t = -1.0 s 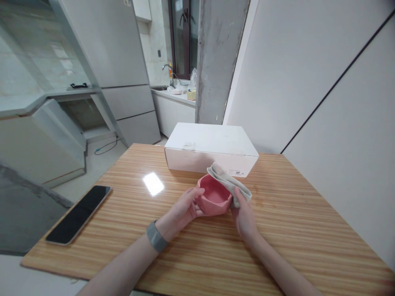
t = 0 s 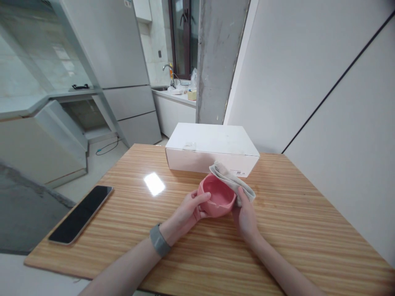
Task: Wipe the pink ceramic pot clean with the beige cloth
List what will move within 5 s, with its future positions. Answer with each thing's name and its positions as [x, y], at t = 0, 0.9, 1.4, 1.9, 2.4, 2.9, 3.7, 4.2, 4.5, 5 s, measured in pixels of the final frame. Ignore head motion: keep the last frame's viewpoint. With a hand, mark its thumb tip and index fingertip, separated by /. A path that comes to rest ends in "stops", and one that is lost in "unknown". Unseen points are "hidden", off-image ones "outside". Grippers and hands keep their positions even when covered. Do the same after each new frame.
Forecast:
pink ceramic pot: [217, 196] [221, 202] [215, 198] [218, 207] [215, 193] [220, 205] [212, 190] [213, 194] [208, 192] [216, 192]
beige cloth: [234, 181] [233, 178] [233, 180] [230, 183] [233, 182] [231, 180] [237, 185] [234, 187] [231, 188] [233, 193]
left hand: [211, 195]/[215, 191] [208, 192]/[215, 195] [205, 187]/[217, 188] [205, 188]/[217, 196] [207, 191]/[212, 190] [205, 190]/[212, 200] [198, 182]/[208, 181] [202, 184]/[211, 184] [202, 185]/[201, 184] [206, 190]/[203, 182]
right hand: [237, 187]/[229, 179] [240, 183]/[230, 177] [236, 184]/[229, 180] [235, 182]/[229, 181] [237, 189]/[232, 181] [238, 183]/[228, 180] [235, 187]/[236, 176] [235, 187]/[224, 179] [231, 195]/[227, 187] [241, 184]/[226, 181]

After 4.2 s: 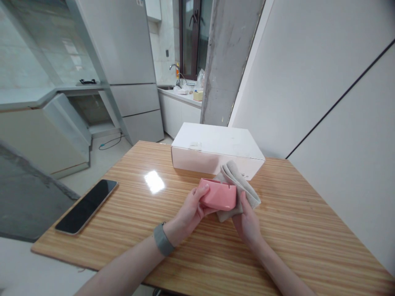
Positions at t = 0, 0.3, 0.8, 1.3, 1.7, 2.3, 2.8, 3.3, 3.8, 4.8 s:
pink ceramic pot: [218, 195] [213, 193] [221, 193] [218, 192] [214, 190] [220, 194] [213, 192] [218, 192] [211, 189] [212, 191]
beige cloth: [239, 189] [236, 190] [238, 195] [238, 198] [234, 198] [240, 197] [234, 198] [238, 200] [233, 197] [236, 194]
left hand: [208, 184]/[216, 184] [208, 185]/[206, 184] [212, 190]/[209, 183] [216, 192]/[204, 177] [212, 192]/[200, 174] [210, 187]/[216, 181] [214, 193]/[204, 174] [215, 194]/[207, 173] [217, 197]/[203, 171] [216, 195]/[206, 174]
right hand: [241, 189]/[229, 181] [236, 197]/[232, 189] [246, 186]/[231, 183] [244, 186]/[229, 182] [240, 188]/[227, 183] [243, 187]/[228, 182] [239, 190]/[226, 183] [241, 186]/[226, 183] [238, 191]/[226, 184] [240, 190]/[227, 184]

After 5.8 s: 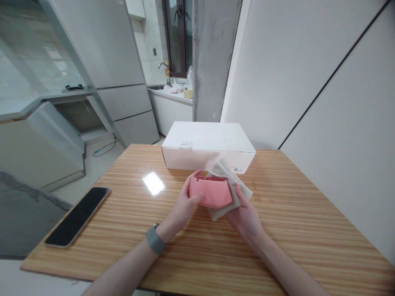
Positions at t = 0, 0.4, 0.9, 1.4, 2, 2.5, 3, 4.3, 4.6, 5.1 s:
pink ceramic pot: [211, 192] [204, 188] [211, 189] [207, 191] [214, 186] [212, 190] [208, 191] [210, 191] [214, 188] [210, 190]
left hand: [204, 191]/[200, 171] [203, 186]/[194, 169] [201, 185]/[200, 170] [207, 191]/[197, 177] [201, 186]/[200, 171] [208, 192]/[203, 174] [205, 188]/[198, 172] [197, 181]/[199, 174] [204, 187]/[200, 170] [209, 194]/[199, 171]
right hand: [234, 181]/[218, 177] [231, 187]/[221, 181] [234, 180]/[219, 176] [230, 190]/[220, 182] [235, 180]/[226, 176] [234, 182]/[221, 178] [231, 184]/[223, 179] [231, 184]/[225, 179] [237, 181]/[224, 176] [234, 184]/[223, 178]

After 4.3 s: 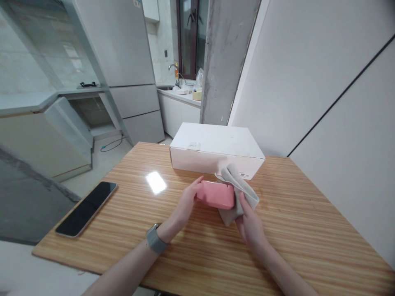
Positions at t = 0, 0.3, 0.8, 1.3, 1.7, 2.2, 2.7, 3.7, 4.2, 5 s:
left hand: [203, 183]/[206, 177] [212, 191]/[207, 173] [217, 198]/[205, 173] [205, 185]/[203, 171] [213, 192]/[209, 176] [217, 197]/[205, 173] [206, 189]/[203, 173] [212, 191]/[206, 174] [201, 183]/[202, 173] [215, 195]/[204, 176]
right hand: [239, 190]/[232, 184] [245, 187]/[231, 181] [242, 190]/[230, 182] [240, 188]/[230, 182] [241, 187]/[228, 183] [242, 189]/[228, 182] [234, 191]/[228, 183] [244, 186]/[226, 179] [247, 185]/[234, 181] [244, 187]/[227, 181]

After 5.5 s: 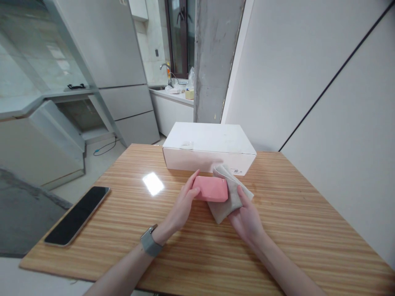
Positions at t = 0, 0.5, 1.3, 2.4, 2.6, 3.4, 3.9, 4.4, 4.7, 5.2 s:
pink ceramic pot: [211, 189] [211, 190] [210, 185] [210, 190] [211, 191] [207, 194] [206, 191] [204, 187] [206, 187] [208, 186]
left hand: [199, 186]/[199, 171] [205, 189]/[200, 173] [191, 177]/[195, 171] [208, 191]/[199, 174] [207, 191]/[205, 178] [200, 184]/[216, 187] [192, 177]/[212, 189] [198, 183]/[208, 178] [196, 179]/[205, 177] [206, 190]/[198, 174]
right hand: [236, 182]/[224, 179] [236, 183]/[223, 180] [236, 184]/[225, 178] [238, 184]/[226, 177] [240, 184]/[230, 178] [232, 192]/[227, 183] [229, 192]/[223, 185] [227, 191]/[219, 183] [230, 188]/[218, 181] [231, 187]/[218, 181]

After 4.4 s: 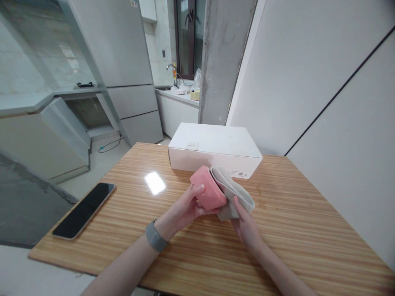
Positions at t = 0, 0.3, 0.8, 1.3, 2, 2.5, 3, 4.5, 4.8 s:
pink ceramic pot: [209, 188] [211, 189] [214, 188] [217, 189] [214, 192] [215, 192] [215, 195] [214, 191] [216, 190]
left hand: [203, 184]/[213, 180] [201, 180]/[210, 179] [212, 192]/[203, 175] [209, 187]/[203, 173] [221, 208]/[206, 175] [205, 187]/[204, 173] [208, 196]/[209, 179] [218, 212]/[208, 172] [211, 196]/[207, 170]
right hand: [233, 194]/[224, 185] [235, 191]/[223, 183] [237, 190]/[223, 184] [236, 189]/[224, 185] [236, 191]/[222, 184] [238, 190]/[224, 184] [238, 191]/[222, 182] [240, 188]/[225, 180] [241, 189]/[226, 183]

